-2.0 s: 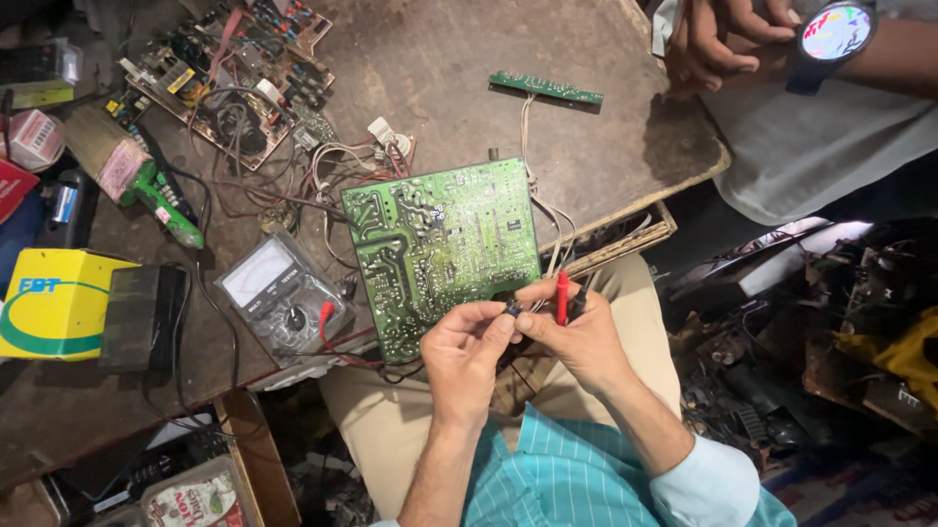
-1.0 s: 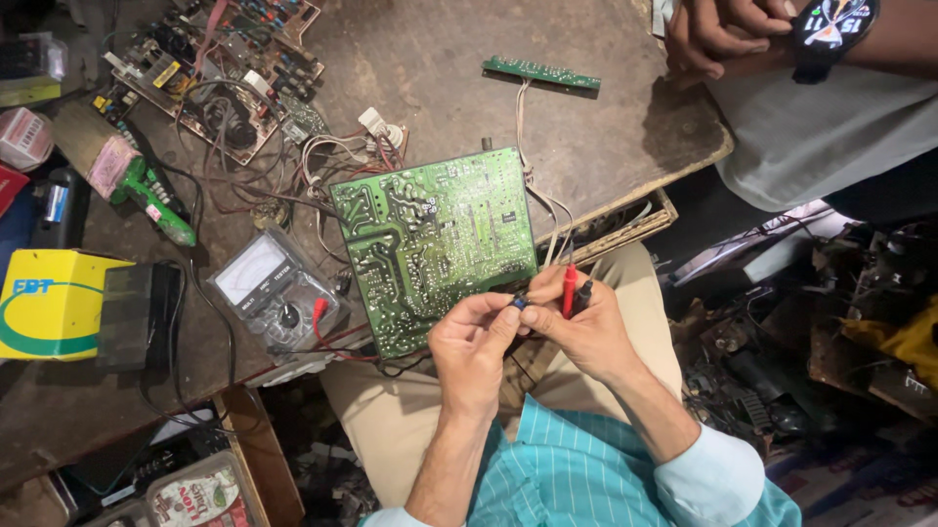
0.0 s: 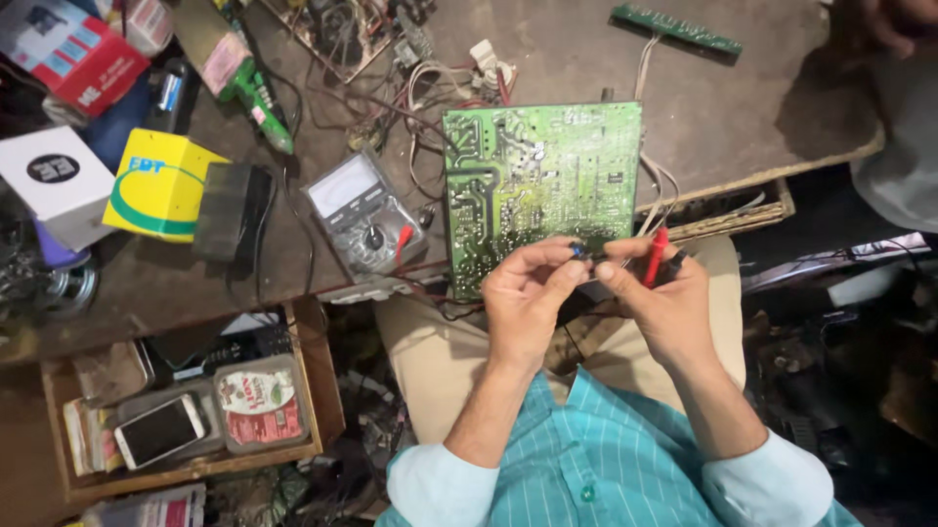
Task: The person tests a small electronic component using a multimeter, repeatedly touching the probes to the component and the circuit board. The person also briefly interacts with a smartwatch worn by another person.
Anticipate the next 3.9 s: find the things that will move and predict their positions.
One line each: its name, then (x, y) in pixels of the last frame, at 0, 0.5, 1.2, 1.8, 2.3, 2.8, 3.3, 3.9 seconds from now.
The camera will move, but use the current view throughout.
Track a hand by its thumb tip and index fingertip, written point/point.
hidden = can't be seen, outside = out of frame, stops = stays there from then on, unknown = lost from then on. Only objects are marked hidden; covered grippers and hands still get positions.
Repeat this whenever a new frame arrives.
small blue-black electronic component: (577, 250) (573, 263) (579, 219) (595, 205) (569, 206) (575, 205) (575, 198) (569, 184)
red multimeter probe: (655, 259) (631, 266) (651, 236) (636, 244) (617, 242) (619, 238) (621, 235) (620, 228)
black multimeter probe: (673, 266) (648, 275) (667, 248) (660, 258) (640, 258) (641, 253) (646, 254) (644, 244)
left hand: (575, 271)/(569, 256) (576, 278)/(561, 254) (575, 230)/(576, 210) (594, 216)/(597, 190) (574, 215)/(571, 182) (573, 212)/(578, 189) (565, 208)/(572, 188) (561, 198)/(565, 172)
right hand: (603, 274)/(610, 257) (594, 272)/(584, 262) (625, 251)/(631, 219) (635, 261)/(625, 240) (619, 256)/(608, 240) (622, 253)/(610, 235) (624, 252)/(614, 230) (621, 244)/(612, 228)

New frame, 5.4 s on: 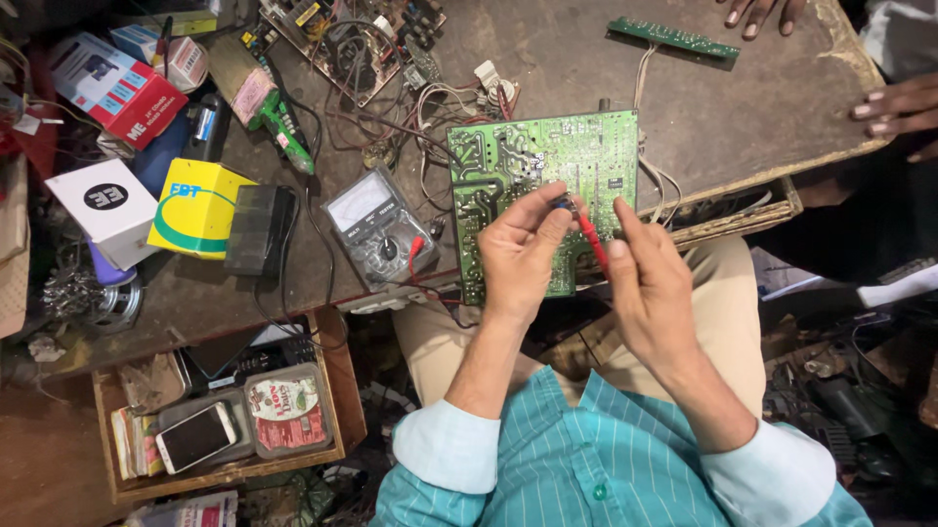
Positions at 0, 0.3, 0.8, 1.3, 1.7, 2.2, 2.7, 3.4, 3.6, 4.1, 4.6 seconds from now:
small blue-black electronic component: (563, 203) (571, 210) (581, 208) (547, 203) (559, 209) (576, 221) (566, 212) stops
red multimeter probe: (592, 239) (594, 232) (599, 228) (579, 244) (628, 218) (614, 224) (644, 240) (604, 244) stops
black multimeter probe: hidden hidden hidden hidden (619, 239) (605, 243) (604, 258) hidden hidden hidden hidden
left hand: (565, 214)/(562, 187) (577, 220)/(573, 190) (585, 220)/(581, 192) (555, 217)/(552, 188) (562, 218)/(565, 191) (577, 229)/(581, 201) (569, 221)/(571, 195) (579, 222)/(577, 194) (584, 218)/(581, 190) (579, 221)/(578, 194) (576, 220)/(575, 193)
right hand: (615, 246)/(619, 203) (599, 247)/(609, 201) (599, 236)/(596, 202) (621, 240)/(608, 238) (616, 251)/(606, 241) (602, 252)/(600, 241) (634, 253)/(649, 236) (609, 253)/(618, 248) (613, 249)/(616, 248) (609, 247)/(613, 243) (604, 249)/(612, 247)

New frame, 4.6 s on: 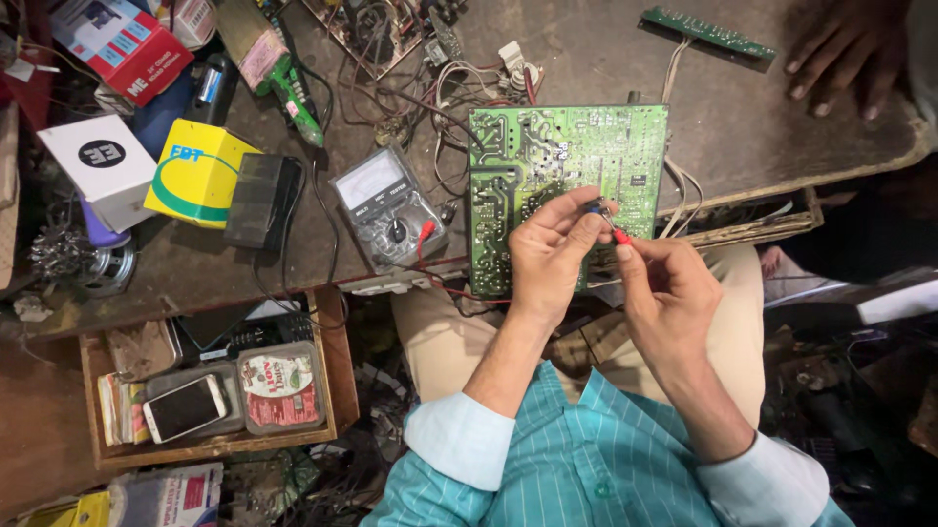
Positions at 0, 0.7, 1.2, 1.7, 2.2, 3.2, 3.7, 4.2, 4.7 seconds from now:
small blue-black electronic component: (594, 208) (592, 221) (553, 228) (460, 170) (383, 122) stops
red multimeter probe: (621, 239) (660, 248) (627, 283) (743, 272) (740, 293) (711, 312) (710, 305) (694, 330) (710, 319)
black multimeter probe: hidden (626, 265) (684, 259) (739, 254) (736, 272) (706, 301) (694, 312) (702, 312) (704, 314)
left hand: (596, 217)/(597, 189) (595, 231)/(597, 203) (551, 237)/(545, 204) (324, 156)/(306, 131) (448, 203)/(425, 162) (373, 131)/(341, 117) (627, 249)/(608, 234) (784, 218)/(764, 191) (810, 185)/(783, 146)
right hand: (624, 249)/(632, 247) (668, 254)/(664, 248) (639, 289)/(630, 280) (748, 289)/(743, 290) (746, 302)/(738, 306) (719, 321)/(715, 314) (705, 307)/(691, 295) (719, 299)/(705, 284) (726, 297)/(709, 284)

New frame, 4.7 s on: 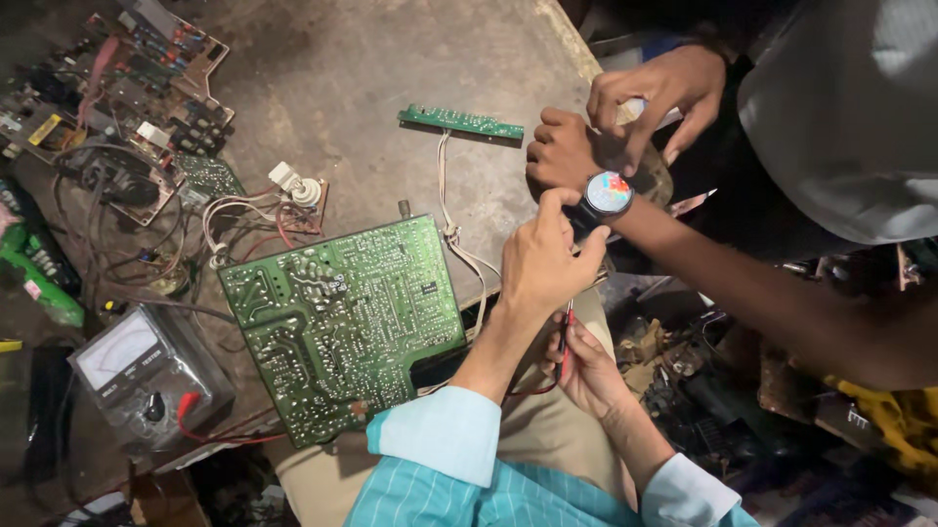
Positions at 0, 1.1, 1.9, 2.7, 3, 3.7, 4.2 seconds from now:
left hand: (600, 232)/(570, 199) (597, 237)/(580, 210) (593, 234)/(564, 193) (591, 238)/(558, 198) (594, 234)/(564, 196) (594, 236)/(573, 217) (588, 235)/(570, 220)

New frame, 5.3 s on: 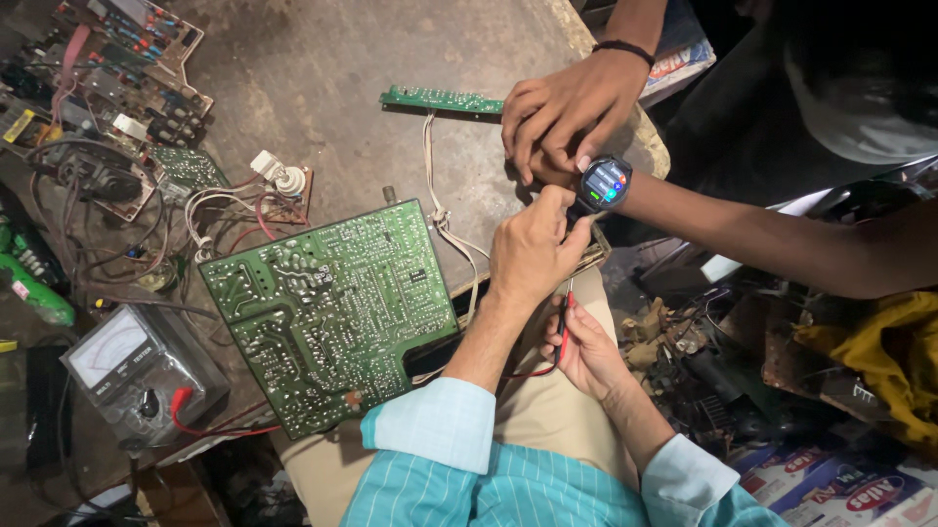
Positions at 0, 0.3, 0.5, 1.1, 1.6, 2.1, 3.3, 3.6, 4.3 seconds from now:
left hand: (587, 220)/(570, 202) (586, 222)/(569, 201) (587, 222)/(568, 201) (587, 222)/(569, 201) (587, 221)/(569, 201) (586, 221)/(568, 203) (588, 221)/(570, 198) (590, 221)/(571, 202) (561, 367)/(571, 328)
right hand: (573, 310)/(557, 300) (573, 309)/(558, 301) (574, 310)/(558, 300) (574, 308)/(558, 299) (574, 309)/(558, 299) (573, 309)/(557, 300) (574, 307)/(557, 299) (575, 307)/(558, 299) (569, 348)/(552, 347)

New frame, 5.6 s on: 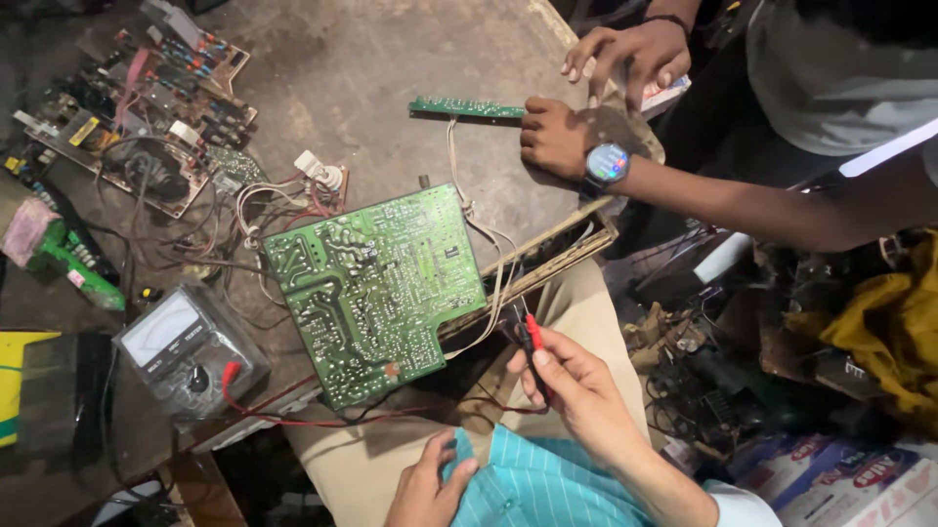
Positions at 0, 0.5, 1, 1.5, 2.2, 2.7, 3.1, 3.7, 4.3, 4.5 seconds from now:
red multimeter probe: (535, 337) (505, 357) (492, 394) (460, 378) (366, 423) (515, 383) (550, 358) (508, 317) (460, 359) (418, 384)
black multimeter probe: (532, 359) (480, 374) (501, 414) (499, 388) (568, 370) (522, 385) (481, 398) (472, 400) (489, 378) (503, 368)
left hand: (474, 465)/(458, 433) (470, 429)/(474, 383) (465, 421)/(483, 375) (466, 422)/(482, 378) (371, 404)/(353, 387) (505, 371)/(488, 340) (465, 394)/(482, 383) (472, 422)/(472, 389) (490, 407)/(494, 385) (455, 416)/(455, 386)
right hand: (542, 356)/(519, 333) (507, 386)/(496, 361) (502, 388)/(473, 371) (491, 409)/(468, 394) (579, 377)/(546, 338) (515, 408)/(508, 414) (544, 384)/(521, 392) (533, 367)/(525, 352) (515, 415)/(486, 401) (516, 403)/(491, 391)

